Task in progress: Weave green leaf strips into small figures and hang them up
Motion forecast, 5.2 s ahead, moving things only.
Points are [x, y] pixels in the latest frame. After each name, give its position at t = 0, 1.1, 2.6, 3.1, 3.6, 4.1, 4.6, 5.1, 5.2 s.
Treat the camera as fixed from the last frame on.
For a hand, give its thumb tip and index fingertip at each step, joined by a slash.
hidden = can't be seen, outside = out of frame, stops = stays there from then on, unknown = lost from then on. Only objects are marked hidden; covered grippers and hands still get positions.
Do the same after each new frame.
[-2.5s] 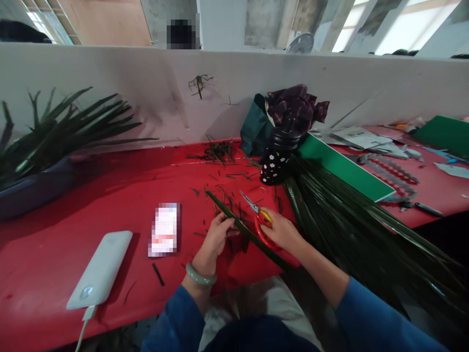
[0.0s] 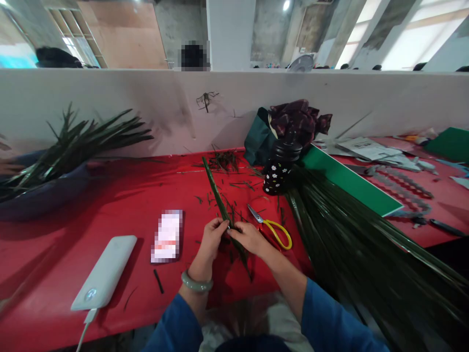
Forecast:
left hand: [228, 223]/[227, 226] [234, 229]/[232, 230] [234, 226]/[233, 227] [233, 227]/[232, 229] [235, 230]/[232, 232] [236, 231]/[233, 233] [234, 228]/[234, 229] stops
right hand: [228, 232]/[231, 237] [236, 230]/[237, 234] stops

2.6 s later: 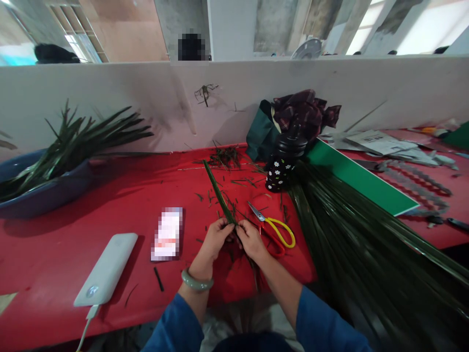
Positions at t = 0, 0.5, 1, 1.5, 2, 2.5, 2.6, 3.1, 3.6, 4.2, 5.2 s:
long green leaf strip: [234, 225] [235, 227] [235, 228] [236, 230] [235, 227] [233, 228] [235, 227] [235, 229] [236, 238] [237, 245] [258, 238]
left hand: [234, 225]/[234, 226] [233, 226]/[232, 228] [235, 229]/[233, 231] [236, 231]/[234, 232] [234, 227]/[234, 228] [231, 226]/[230, 227] [233, 228]/[233, 226] [232, 227]/[231, 226] [225, 224]/[224, 222] [220, 221]/[219, 218] [234, 227]/[237, 229]
right hand: [237, 226]/[237, 231] [237, 227]/[236, 229] [237, 228]/[237, 230] [238, 228]/[239, 231] [237, 227]/[236, 230] [235, 232]/[232, 231] [237, 229]/[234, 230] [237, 232]/[234, 232] [236, 242]/[234, 241] [240, 250]/[238, 251] [257, 239]/[255, 241]

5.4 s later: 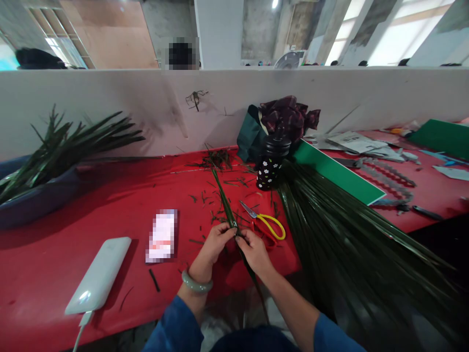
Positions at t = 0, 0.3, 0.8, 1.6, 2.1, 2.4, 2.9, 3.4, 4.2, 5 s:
long green leaf strip: [237, 232] [232, 229] [230, 231] [230, 231] [231, 232] [231, 231] [229, 229] [226, 229] [229, 245] [241, 263]
left hand: [237, 230]/[237, 233] [230, 226]/[228, 231] [226, 223]/[225, 227] [231, 229]/[232, 228] [230, 230]/[232, 229] [230, 229]/[232, 227] [228, 226]/[227, 226] [225, 227]/[227, 223] [214, 220]/[211, 218] [206, 216]/[204, 217]
right hand: [236, 236]/[234, 237] [260, 254]/[258, 252] [242, 228]/[239, 225] [235, 231]/[233, 233] [235, 231]/[232, 232] [235, 230]/[232, 231] [232, 228]/[230, 229] [229, 230]/[228, 234] [237, 253]/[238, 259] [248, 271]/[251, 276]

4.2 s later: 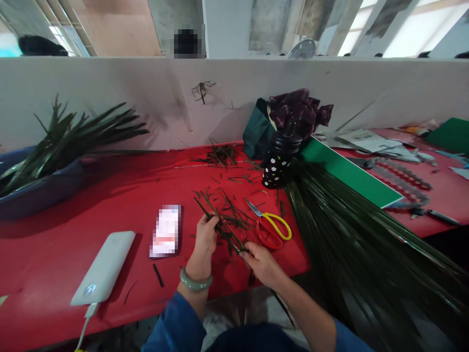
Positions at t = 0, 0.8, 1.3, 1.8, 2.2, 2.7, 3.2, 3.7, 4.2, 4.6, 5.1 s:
long green leaf strip: [234, 244] [247, 264] [271, 251] [249, 237] [237, 233] [231, 225] [236, 227] stops
left hand: [219, 218]/[216, 216] [211, 213]/[209, 214] [202, 209]/[208, 207] [247, 235]/[247, 236] [237, 227]/[236, 229] [232, 226]/[232, 225] [233, 224]/[234, 224] [238, 228]/[237, 222] [233, 221]/[231, 217] [236, 223]/[232, 226] [235, 224]/[234, 227]
right hand: [242, 253]/[243, 258] [253, 271]/[257, 277] [271, 251]/[273, 259] [249, 243]/[248, 241] [304, 298]/[297, 288] [233, 216]/[231, 219] [238, 219]/[237, 223] [239, 217]/[237, 219] [237, 224]/[236, 228] stops

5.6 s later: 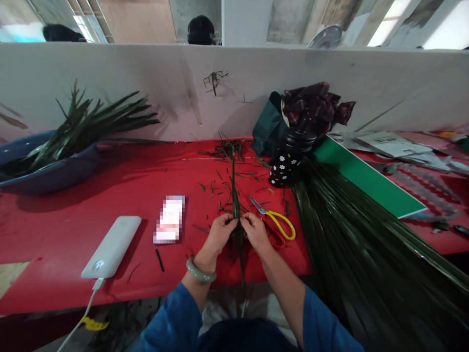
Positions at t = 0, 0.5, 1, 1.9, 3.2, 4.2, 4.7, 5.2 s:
long green leaf strip: [238, 221] [240, 221] [236, 218] [234, 221] [231, 228] stops
left hand: [239, 219]/[237, 222] [238, 218]/[236, 221] [235, 217]/[235, 218] [232, 217]/[232, 218] [229, 237]/[231, 228] [231, 238]/[234, 228] [233, 236]/[237, 232] [218, 242]/[219, 234]
right hand: [241, 218]/[241, 222] [243, 217]/[241, 220] [240, 221]/[238, 212] [235, 225]/[235, 226] [233, 227]/[232, 228] [230, 225]/[230, 217] [233, 222]/[233, 221] [231, 232]/[226, 232]

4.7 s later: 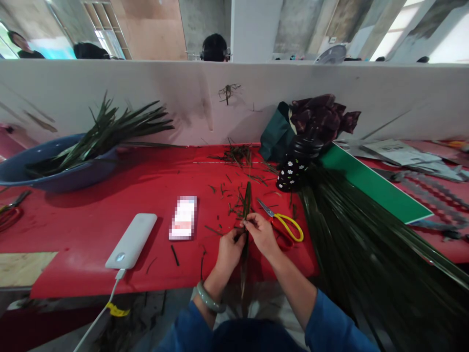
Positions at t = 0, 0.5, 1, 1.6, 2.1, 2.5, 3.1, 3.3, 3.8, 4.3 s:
long green leaf strip: [244, 226] [241, 228] [243, 228] [231, 221] [229, 225] [228, 223] [228, 222] [230, 223] [234, 220] [236, 217]
left hand: [245, 235]/[248, 232] [231, 239]/[232, 232] [239, 237]/[241, 238] [231, 237]/[236, 243] [230, 250]/[234, 251] unknown
right hand: [245, 221]/[245, 221] [243, 230]/[238, 231] [245, 229]/[240, 228] [238, 218]/[234, 217] [234, 222]/[228, 221] [234, 223]/[229, 222] [235, 222]/[230, 221] [237, 221]/[232, 219] [239, 220]/[233, 218] [245, 230]/[241, 222]

